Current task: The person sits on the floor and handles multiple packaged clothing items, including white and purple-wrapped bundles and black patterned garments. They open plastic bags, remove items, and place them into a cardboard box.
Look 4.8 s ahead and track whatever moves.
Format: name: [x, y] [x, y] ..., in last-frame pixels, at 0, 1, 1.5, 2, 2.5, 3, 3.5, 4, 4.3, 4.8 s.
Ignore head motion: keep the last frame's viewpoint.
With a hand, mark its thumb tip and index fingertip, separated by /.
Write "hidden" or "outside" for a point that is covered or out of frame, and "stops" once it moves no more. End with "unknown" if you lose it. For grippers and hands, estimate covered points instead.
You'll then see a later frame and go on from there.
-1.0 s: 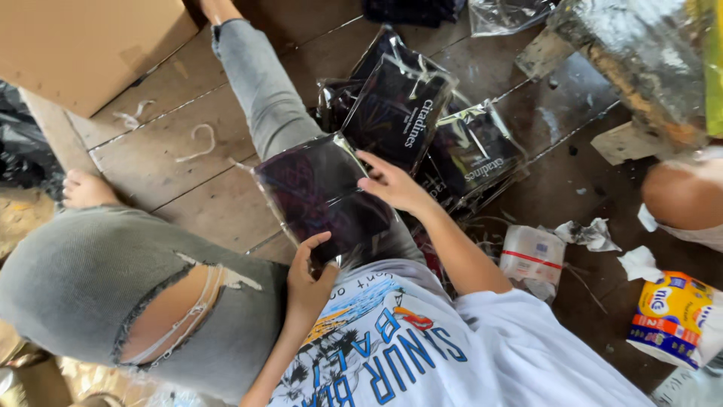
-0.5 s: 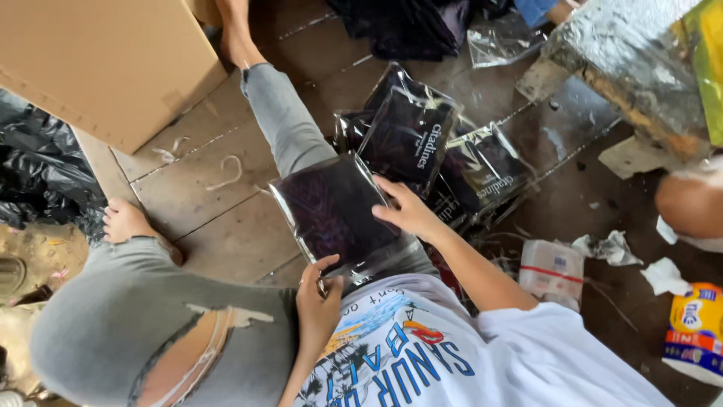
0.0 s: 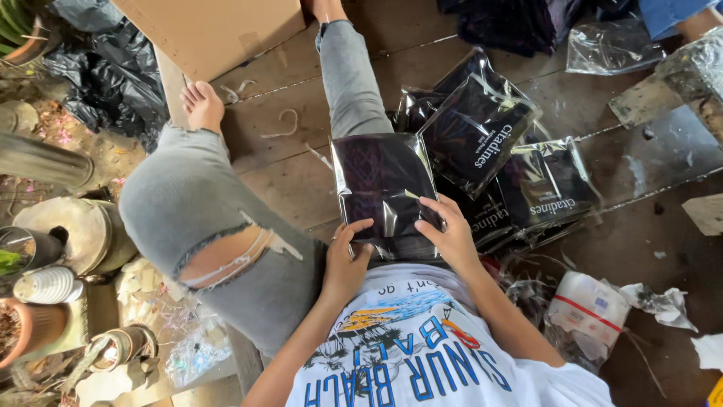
black patterned garment in clear plastic bag: [384, 194] [394, 175] [399, 180] [391, 177] [401, 181] stops
thin adhesive backing strip: hidden hidden hidden hidden hidden hidden hidden [456, 231] [547, 211] [615, 248]
left hand: [367, 247]/[371, 223] [371, 233]/[374, 203] [375, 241]/[372, 206] [370, 232]/[335, 193] [376, 231]/[342, 191] [370, 235]/[347, 193] [367, 233]/[343, 186] [367, 239]/[349, 187] [361, 242]/[370, 209] [358, 244]/[373, 214]
right hand: [415, 222]/[422, 198] [426, 212]/[430, 192] [438, 204]/[454, 167] [428, 212]/[434, 192] [386, 237]/[383, 235] [379, 245]/[380, 244] [384, 248]/[388, 252] [485, 237]/[490, 234] [591, 242]/[589, 235] [518, 254]/[538, 259]

